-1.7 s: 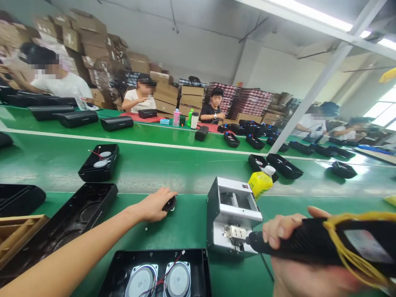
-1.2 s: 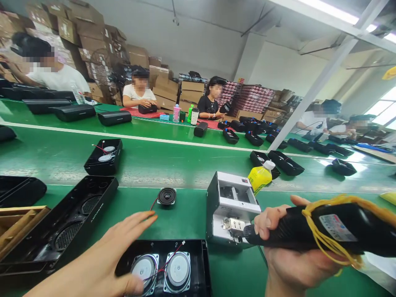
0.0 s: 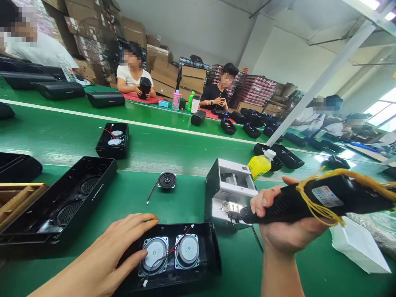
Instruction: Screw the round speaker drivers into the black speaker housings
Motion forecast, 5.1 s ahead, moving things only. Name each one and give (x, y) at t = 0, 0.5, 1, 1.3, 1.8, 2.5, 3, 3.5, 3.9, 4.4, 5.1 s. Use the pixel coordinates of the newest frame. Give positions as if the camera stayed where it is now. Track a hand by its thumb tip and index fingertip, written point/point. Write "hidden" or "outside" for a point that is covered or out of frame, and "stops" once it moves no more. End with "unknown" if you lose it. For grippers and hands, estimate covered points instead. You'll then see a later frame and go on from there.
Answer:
black electric screwdriver with yellow cord: (312, 200) (266, 194) (221, 187) (210, 187) (201, 189) (185, 198) (311, 208) (310, 200) (318, 221) (173, 185) (162, 184)
left hand: (141, 248)/(157, 223) (144, 265)/(165, 222) (150, 260)/(159, 243) (151, 259)/(159, 247) (153, 259)/(159, 248) (150, 254)/(156, 251) (150, 256)/(157, 244) (148, 257)/(158, 243) (145, 256)/(153, 221) (150, 268)/(153, 230) (152, 268)/(148, 237)

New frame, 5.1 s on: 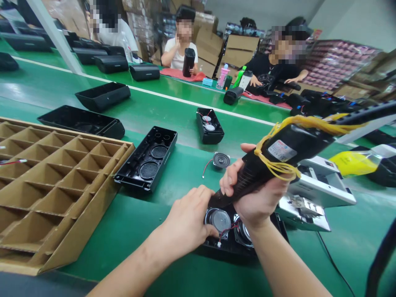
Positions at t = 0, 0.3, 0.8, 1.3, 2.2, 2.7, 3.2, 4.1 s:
black housing with two drivers: (230, 231) (231, 231) (235, 231) (229, 227) (240, 227) (233, 225) (228, 223) (233, 226)
black electric screwdriver with yellow cord: (272, 158) (263, 160) (248, 168) hidden hidden outside outside outside
left hand: (216, 233)/(213, 206) (215, 230)/(214, 204) (211, 231)/(212, 203) (203, 221)/(209, 201) (223, 219)/(228, 197) unknown
right hand: (295, 170)/(243, 148) (279, 175)/(231, 157) (264, 184)/(223, 164) unknown

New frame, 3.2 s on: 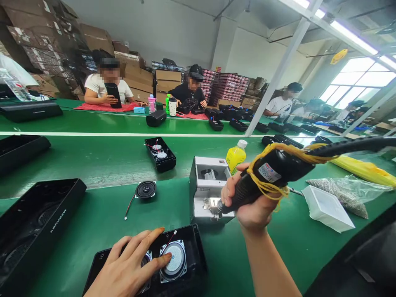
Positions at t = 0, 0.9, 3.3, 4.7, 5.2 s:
black housing with two drivers: (152, 264) (155, 266) (150, 273) (152, 270) (152, 268)
black electric screwdriver with yellow cord: (266, 176) (226, 234) (255, 189) (258, 177) (261, 192)
left hand: (157, 293)/(166, 261) (170, 273)/(177, 244) (168, 271)/(177, 246) (166, 270)/(177, 246) (161, 258)/(179, 242)
right hand: (281, 191)/(239, 170) (252, 248)/(227, 202) (296, 188)/(255, 162) (284, 185)/(241, 167) (298, 201)/(246, 168)

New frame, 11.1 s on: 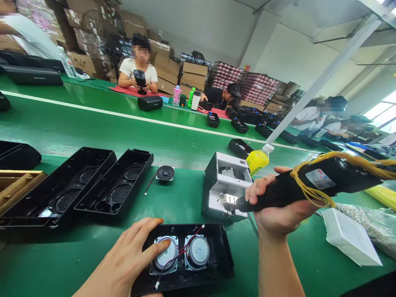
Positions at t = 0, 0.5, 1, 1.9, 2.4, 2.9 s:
black electric screwdriver with yellow cord: (303, 186) (271, 220) (230, 264) hidden hidden (301, 199)
left hand: (156, 290)/(168, 245) (149, 285)/(166, 243) (156, 291)/(168, 247) outside/(168, 248) outside/(169, 248) (153, 282)/(166, 246)

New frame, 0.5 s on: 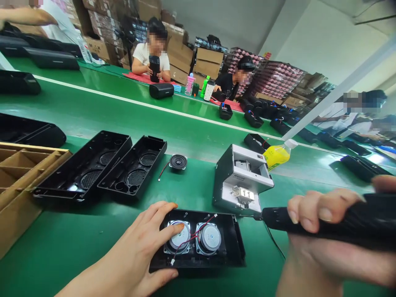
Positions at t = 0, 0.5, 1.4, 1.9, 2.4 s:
black electric screwdriver with yellow cord: (307, 216) (259, 254) hidden hidden (343, 198)
left hand: (164, 261)/(180, 227) (171, 267)/(183, 230) (176, 274)/(182, 231) (176, 277)/(183, 232) (167, 259)/(180, 229)

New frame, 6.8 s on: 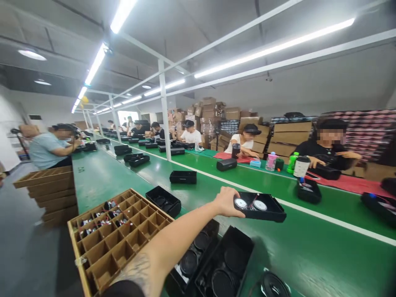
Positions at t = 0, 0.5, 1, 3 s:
round speaker driver with red wire: (274, 286) (274, 286) (274, 286) outside
black housing with two drivers: (255, 206) (249, 205) (256, 215) (256, 215)
empty black speaker housing: (226, 266) (226, 266) (230, 258) outside
left hand: (244, 206)/(240, 198) (243, 214)/(240, 204) (243, 281)/(235, 271) outside

